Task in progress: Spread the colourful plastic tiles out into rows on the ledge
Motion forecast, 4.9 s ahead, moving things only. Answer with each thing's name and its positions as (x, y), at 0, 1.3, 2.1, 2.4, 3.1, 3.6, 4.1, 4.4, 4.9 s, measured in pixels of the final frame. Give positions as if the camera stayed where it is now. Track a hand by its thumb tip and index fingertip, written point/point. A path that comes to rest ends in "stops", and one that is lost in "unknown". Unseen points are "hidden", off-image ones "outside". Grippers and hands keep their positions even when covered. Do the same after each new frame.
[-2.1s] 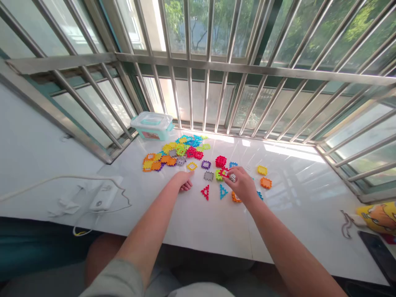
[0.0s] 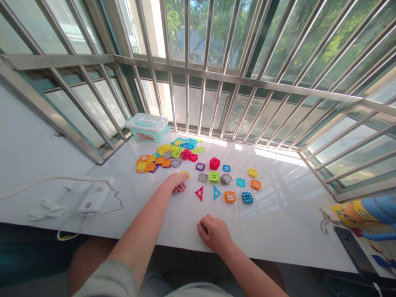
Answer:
yellow hollow square tile: (184, 176) (193, 187) (193, 191) (192, 192) (205, 218) (230, 218) (234, 218) (234, 218) (230, 218)
left hand: (191, 174)/(186, 187) (194, 180)/(185, 189) (195, 184)/(186, 189) (195, 185)/(186, 189) (196, 182)/(186, 188) stops
right hand: (201, 226)/(203, 229) (201, 226)/(198, 220) (190, 217)/(190, 200) (186, 212)/(187, 199) (203, 228)/(200, 227) (229, 226)/(228, 227) (231, 221)/(235, 215) (230, 222)/(236, 214) (228, 221)/(231, 213)

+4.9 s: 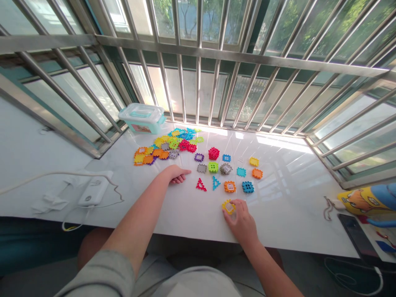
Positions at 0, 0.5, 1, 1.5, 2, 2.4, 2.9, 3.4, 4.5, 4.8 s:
yellow hollow square tile: (229, 207) (224, 205) (225, 205) (223, 205) (221, 206) (221, 206) (220, 207) (215, 209) stops
right hand: (227, 210)/(230, 203) (225, 213)/(228, 202) (226, 211)/(229, 203) (224, 212)/(226, 206) (222, 213)/(225, 207) (223, 213)/(224, 209) (223, 213)/(223, 209) stops

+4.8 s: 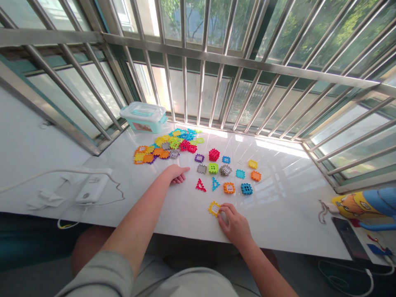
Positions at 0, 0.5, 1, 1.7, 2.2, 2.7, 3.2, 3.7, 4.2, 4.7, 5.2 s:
yellow hollow square tile: (215, 210) (215, 210) (215, 209) (215, 209) (216, 208) (221, 206) (221, 206) (221, 207) (221, 208) (223, 209) (261, 192)
left hand: (191, 168)/(184, 179) (190, 169)/(184, 180) (191, 169)/(184, 179) (192, 168)/(184, 179) (192, 168)/(184, 179) (191, 168)/(184, 179) (186, 185)/(182, 191) stops
right hand: (222, 216)/(220, 211) (222, 216)/(220, 211) (222, 216)/(220, 211) (222, 215)/(220, 211) (222, 215)/(221, 212) (223, 213)/(224, 212) (222, 214)/(224, 213) (223, 215)/(226, 214) (223, 216)/(226, 215) (225, 216)/(229, 217) (262, 196)/(266, 194)

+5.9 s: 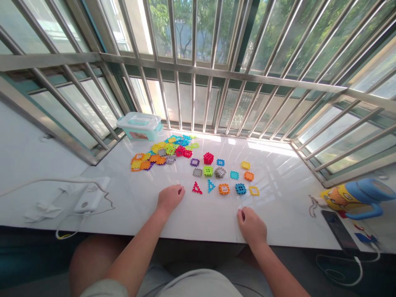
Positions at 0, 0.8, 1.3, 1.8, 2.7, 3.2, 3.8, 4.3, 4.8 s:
yellow solid square tile: (136, 164) (136, 162) (139, 165) (143, 168) (144, 169) (149, 184) (165, 199) (203, 216) (202, 209)
orange solid square tile: (145, 165) (145, 165) (145, 165) (145, 165) (148, 166) (154, 174) stops
left hand: (182, 188)/(180, 195) (142, 169)/(140, 165) (143, 169)/(140, 168) (147, 170)/(143, 171) (146, 169)/(142, 163) (153, 182)/(148, 179) (166, 202)/(166, 194) (196, 209)/(196, 199) (182, 179)/(180, 185)
right hand: (242, 211)/(245, 217) (242, 210)/(244, 218) (242, 210)/(245, 218) (242, 210)/(245, 218) (242, 210)/(245, 217) (242, 210)/(245, 217) (242, 210)/(245, 218) (210, 222)/(213, 210) (207, 217)/(207, 204)

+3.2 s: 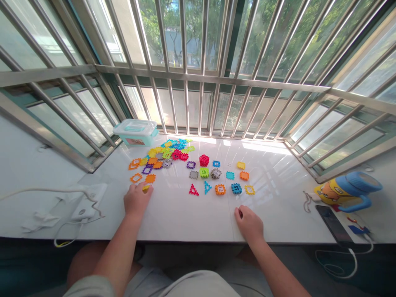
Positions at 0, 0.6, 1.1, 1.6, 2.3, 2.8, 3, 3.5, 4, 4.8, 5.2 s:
yellow solid square tile: (146, 188) (162, 202) (199, 217) (198, 210) (196, 208) (239, 164) stops
left hand: (150, 186)/(145, 184) (164, 205)/(163, 198) (192, 210)/(192, 201) (179, 182)/(177, 188) (177, 178)/(177, 184) stops
right hand: (238, 209)/(242, 217) (238, 210)/(241, 217) (207, 223)/(209, 210) (204, 218)/(204, 205) (202, 216)/(200, 206) (240, 169)/(246, 164) (242, 165)/(248, 160) (240, 164)/(246, 161) stops

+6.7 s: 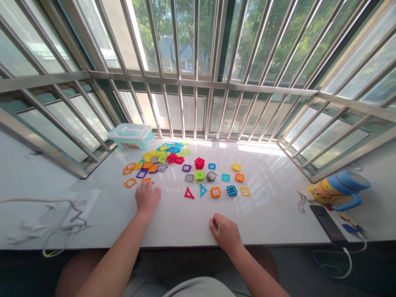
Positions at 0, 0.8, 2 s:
orange solid square tile: (147, 181) (198, 217) (197, 218)
left hand: (156, 188)/(154, 183) (192, 230)/(196, 226) (167, 179)/(166, 184)
right hand: (214, 221)/(216, 226) (213, 221)/(215, 226) (197, 226)/(197, 214)

